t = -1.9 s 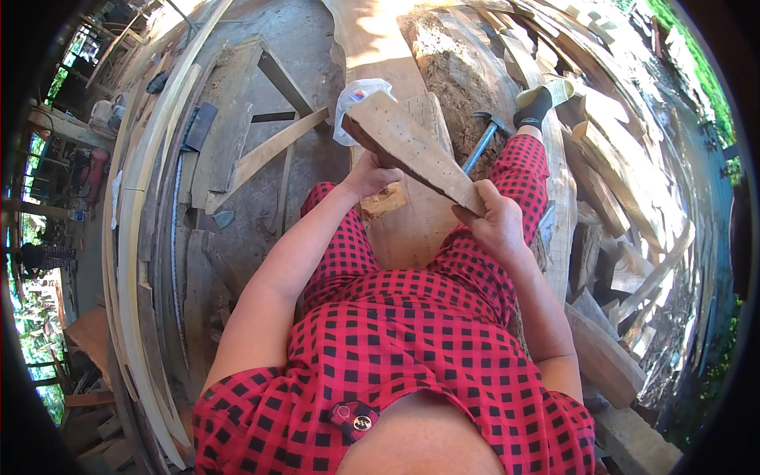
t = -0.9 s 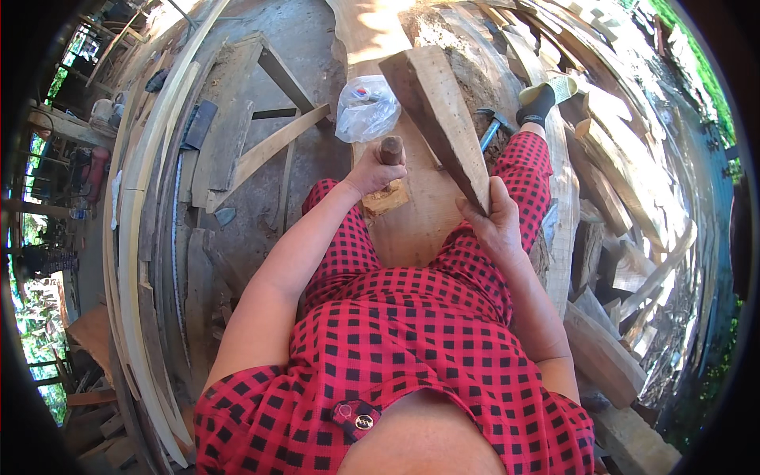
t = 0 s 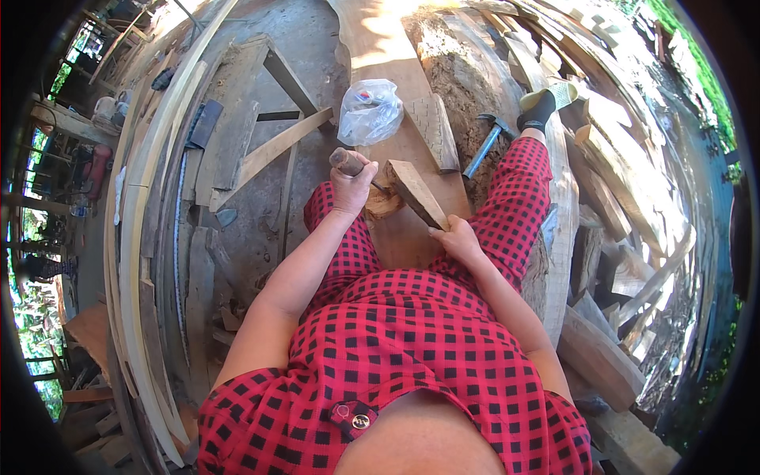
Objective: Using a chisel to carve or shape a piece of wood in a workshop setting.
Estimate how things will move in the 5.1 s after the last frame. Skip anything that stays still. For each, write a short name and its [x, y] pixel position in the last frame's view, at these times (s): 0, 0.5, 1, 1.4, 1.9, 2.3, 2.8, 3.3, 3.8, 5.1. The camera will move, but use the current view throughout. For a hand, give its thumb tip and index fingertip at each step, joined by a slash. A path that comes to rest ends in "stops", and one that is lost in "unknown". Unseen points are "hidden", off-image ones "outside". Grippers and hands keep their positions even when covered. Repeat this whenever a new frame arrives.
tapered wooden mallet: [417, 194] [420, 190] [372, 157] [374, 140] [380, 157] [378, 157] [381, 140] [381, 163] [421, 182] [415, 189]
wooden-handled chisel: [359, 172] [374, 172] [371, 171] [369, 170] [369, 171] [369, 171] [369, 171] [368, 169] [367, 168] [373, 171]
left hand: [374, 166]/[366, 166] [392, 168]/[383, 168] [379, 167]/[376, 162] [386, 165]/[384, 155] [382, 162]/[379, 153] [382, 164]/[379, 152] [387, 167]/[385, 155] [378, 165]/[377, 154] [382, 164]/[374, 167] [392, 169]/[384, 168]
right hand: [430, 230]/[444, 233] [434, 227]/[450, 229] [423, 206]/[446, 197] [431, 197]/[456, 191] [439, 203]/[459, 193] [440, 197]/[458, 190] [441, 195]/[461, 187] [442, 203]/[458, 193] [432, 222]/[442, 225] [430, 232]/[445, 222]

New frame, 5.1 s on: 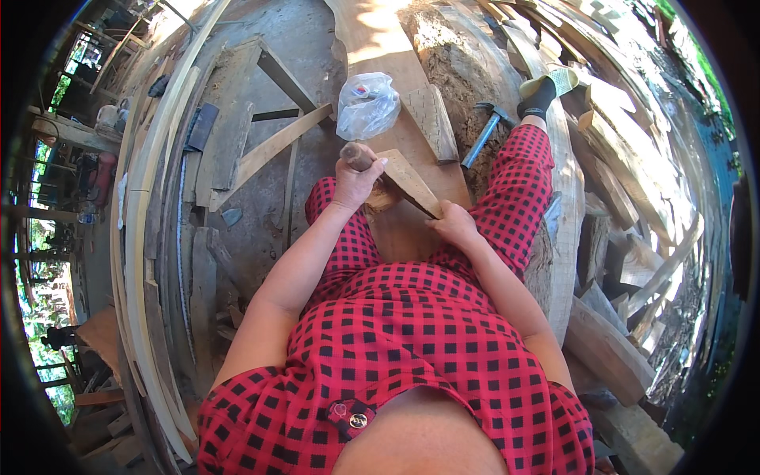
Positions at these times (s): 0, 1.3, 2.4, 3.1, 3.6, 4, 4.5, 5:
tapered wooden mallet: [410, 182] [405, 182] [405, 184] [404, 183] [404, 183] [403, 183] [406, 180] [425, 158]
wooden-handled chisel: [365, 166] [357, 168] [356, 169] [354, 170] [353, 170] [354, 170] [344, 172] [332, 182]

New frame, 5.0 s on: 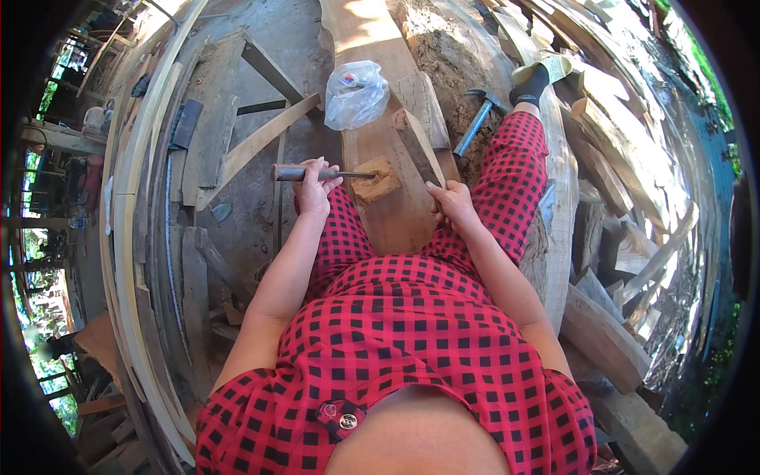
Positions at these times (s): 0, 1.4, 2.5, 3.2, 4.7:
tapered wooden mallet: [418, 147] [320, 134] [341, 123] [379, 130] [387, 167]
wooden-handled chisel: [323, 173] [341, 163] [348, 159] [347, 148] [326, 154]
left hand: [319, 159]/[317, 161] [345, 150]/[341, 150] [363, 141]/[351, 143] [354, 138]/[344, 138] [343, 155]/[331, 143]
right hand: [428, 184]/[436, 197] [390, 157]/[403, 140] [417, 155]/[424, 133] [419, 181]/[428, 178] [409, 206]/[418, 201]

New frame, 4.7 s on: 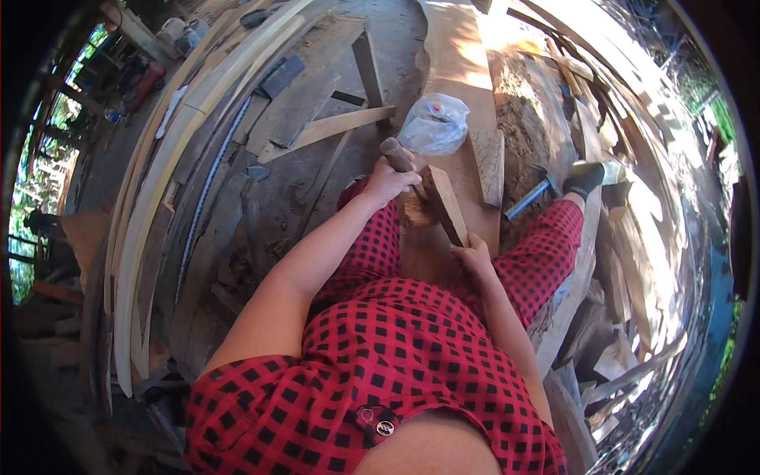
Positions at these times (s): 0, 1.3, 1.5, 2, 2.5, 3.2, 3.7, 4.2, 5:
tapered wooden mallet: [445, 204] [472, 190] [504, 159] [518, 147] [527, 149] [488, 172] [509, 158] [486, 203] [459, 215]
wooden-handled chisel: [405, 169] [434, 182] [442, 182] [447, 183] [449, 185] [447, 187] [451, 187] [424, 178] [435, 198]
left hand: [419, 177]/[413, 161] [447, 188]/[444, 181] [454, 192]/[451, 185] [456, 196]/[459, 186] [460, 197]/[459, 188] [454, 198]/[462, 188] [460, 197]/[460, 193] [439, 181]/[434, 176] [448, 207]/[447, 200]
right hand: [450, 247]/[459, 245] [468, 226]/[470, 233] [493, 220]/[499, 211] [517, 229]/[533, 228] [519, 230]/[537, 229] [507, 247]/[527, 239] [511, 239]/[528, 235] [470, 248]/[477, 251] [451, 252]/[462, 254]

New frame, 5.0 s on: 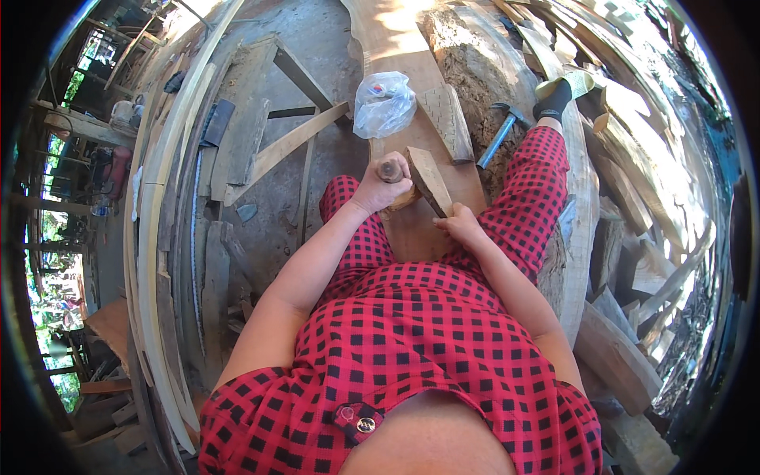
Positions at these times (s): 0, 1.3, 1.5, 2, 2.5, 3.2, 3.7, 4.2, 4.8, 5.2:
wooden-handled chisel: [391, 176] [377, 160] [379, 162] [385, 161] [383, 160] [380, 158] stops
left hand: [408, 179]/[403, 173] [397, 159]/[387, 159] [400, 162]/[390, 161] [404, 162]/[396, 161] [402, 161]/[394, 159] [396, 157]/[390, 158] stops

